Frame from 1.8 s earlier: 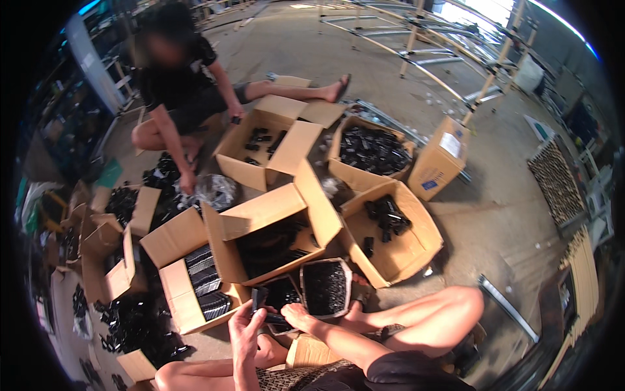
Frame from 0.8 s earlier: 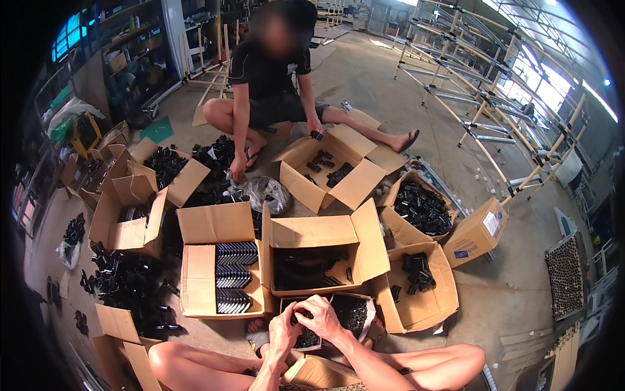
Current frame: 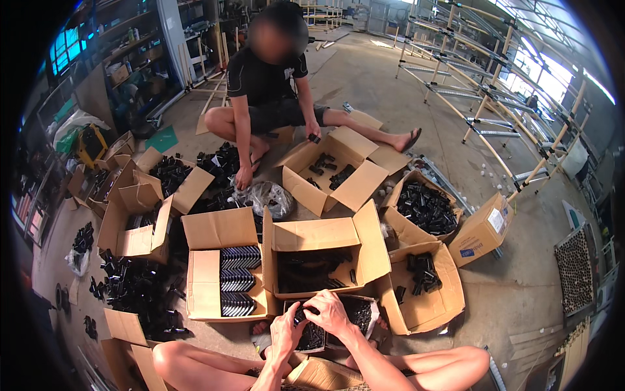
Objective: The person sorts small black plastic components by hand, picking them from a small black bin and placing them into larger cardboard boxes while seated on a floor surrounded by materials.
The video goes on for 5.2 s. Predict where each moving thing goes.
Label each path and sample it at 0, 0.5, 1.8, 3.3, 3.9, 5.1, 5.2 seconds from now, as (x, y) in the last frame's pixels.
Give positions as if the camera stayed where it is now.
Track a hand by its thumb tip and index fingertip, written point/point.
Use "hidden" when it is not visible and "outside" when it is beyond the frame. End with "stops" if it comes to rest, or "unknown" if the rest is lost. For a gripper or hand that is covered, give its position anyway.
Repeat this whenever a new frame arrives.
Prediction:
black metal pipe joint: (300, 314) (305, 313) (303, 305) (303, 309) (313, 315) (308, 306) (308, 304)
left hand: (306, 321)/(298, 303) (311, 319)/(304, 304) (299, 312)/(295, 299) (298, 311)/(304, 319) (305, 313)/(310, 307) (307, 314)/(304, 303) (306, 313)/(303, 301)
right hand: (306, 313)/(306, 306) (314, 308)/(311, 297) (311, 319)/(307, 306) (342, 324)/(345, 315) (339, 320)/(340, 317) (315, 315)/(316, 312) (315, 314)/(315, 311)

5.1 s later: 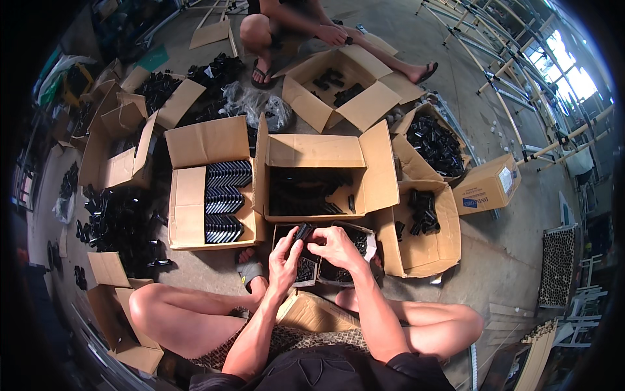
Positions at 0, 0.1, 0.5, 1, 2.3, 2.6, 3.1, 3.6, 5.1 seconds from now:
black metal pipe joint: (303, 234) (303, 232) (298, 230) (298, 229) (294, 228) (294, 227) (297, 228) (295, 228) (311, 246)
left hand: (301, 243)/(298, 229) (300, 242)/(297, 227) (297, 241)/(295, 226) (295, 240)/(294, 225) (292, 238)/(291, 225) (292, 238)/(291, 225) (292, 237)/(292, 226) (292, 238)/(291, 226) (314, 257)/(305, 241)
right hand: (310, 245)/(311, 241) (310, 244)/(310, 240) (306, 241)/(307, 233) (305, 241)/(309, 228) (301, 236)/(304, 237) (301, 237)/(304, 236) (300, 239)/(303, 237) (300, 239)/(303, 239) (324, 226)/(319, 236)

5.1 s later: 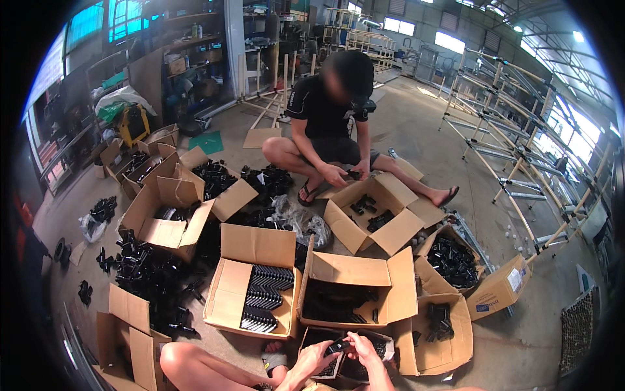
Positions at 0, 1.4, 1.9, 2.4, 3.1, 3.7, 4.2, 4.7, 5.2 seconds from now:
black metal pipe joint: (337, 346) (322, 338) (319, 343) (330, 331) (332, 332) (326, 339) (326, 340) (326, 339) (326, 333)
left hand: (339, 354)/(332, 341) (323, 345)/(318, 333) (326, 347)/(321, 334) (324, 336)/(320, 326) (325, 339)/(323, 329) (320, 335)/(316, 334) (319, 335)/(317, 335) (320, 336)/(316, 335) (325, 338)/(318, 336)
right hand: (350, 331)/(344, 339) (335, 342)/(336, 342) (326, 340)/(328, 336) (335, 342)/(330, 334) (333, 339)/(330, 332) (352, 337)/(351, 335) (354, 362)/(358, 359) (355, 356)/(357, 356) (333, 339)/(335, 335)

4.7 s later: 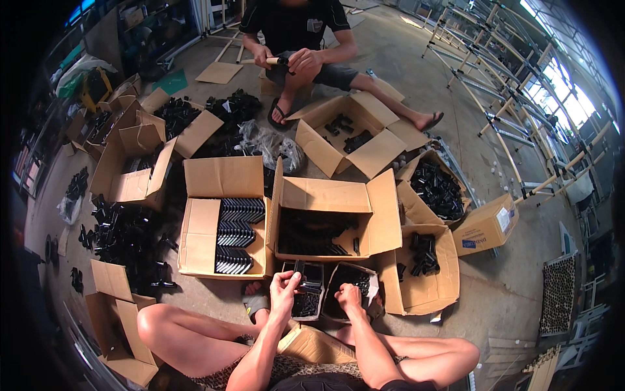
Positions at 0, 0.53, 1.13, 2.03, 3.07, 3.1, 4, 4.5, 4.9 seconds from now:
right hand: (338, 292)/(340, 291) (311, 276)/(313, 271) (309, 279)/(310, 274) (307, 274)/(311, 279) (307, 276)/(310, 274) (307, 276)/(310, 274) (306, 275)/(308, 275) (315, 272)/(315, 268) (311, 275)/(312, 268)

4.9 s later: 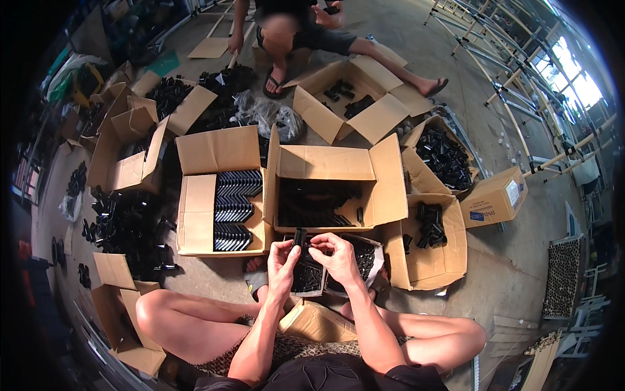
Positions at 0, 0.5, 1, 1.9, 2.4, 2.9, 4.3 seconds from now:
black metal pipe joint: (299, 239) (299, 239) (299, 240) (295, 239) (296, 238) (302, 241) (239, 236)
left hand: (296, 249)/(292, 244) (297, 250)/(291, 244) (297, 250)/(292, 243) (291, 250)/(288, 244) (291, 249)/(289, 243) (300, 251)/(296, 246) (249, 238)/(244, 238)
right hand: (311, 249)/(313, 241) (307, 251)/(308, 244) (308, 246)/(311, 248) (304, 247)/(308, 242) (304, 247)/(305, 245) (310, 242)/(314, 249) (347, 218)/(346, 216)

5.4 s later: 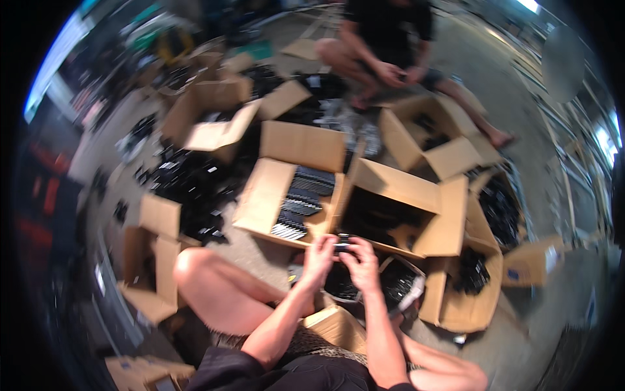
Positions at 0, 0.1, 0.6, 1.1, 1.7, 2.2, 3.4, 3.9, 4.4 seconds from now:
black metal pipe joint: (342, 244) (353, 246) (353, 247) (359, 249) (363, 248) (368, 250) (372, 253) stops
black smartphone: hidden outside outside outside outside outside stops
left hand: (334, 239)/(337, 238) (345, 238)/(348, 240) (350, 260)/(341, 240) (101, 365)/(106, 381) (142, 385)/outside (139, 376)/(139, 384) (136, 370)/(138, 381) (137, 370)/(137, 380) (141, 376)/(140, 388)
right hand: (344, 254)/(345, 249) (352, 259)/(352, 251) (356, 253)/(356, 242) (358, 250)/(357, 244) (363, 249)/(363, 242) (368, 248)/(368, 242) stops

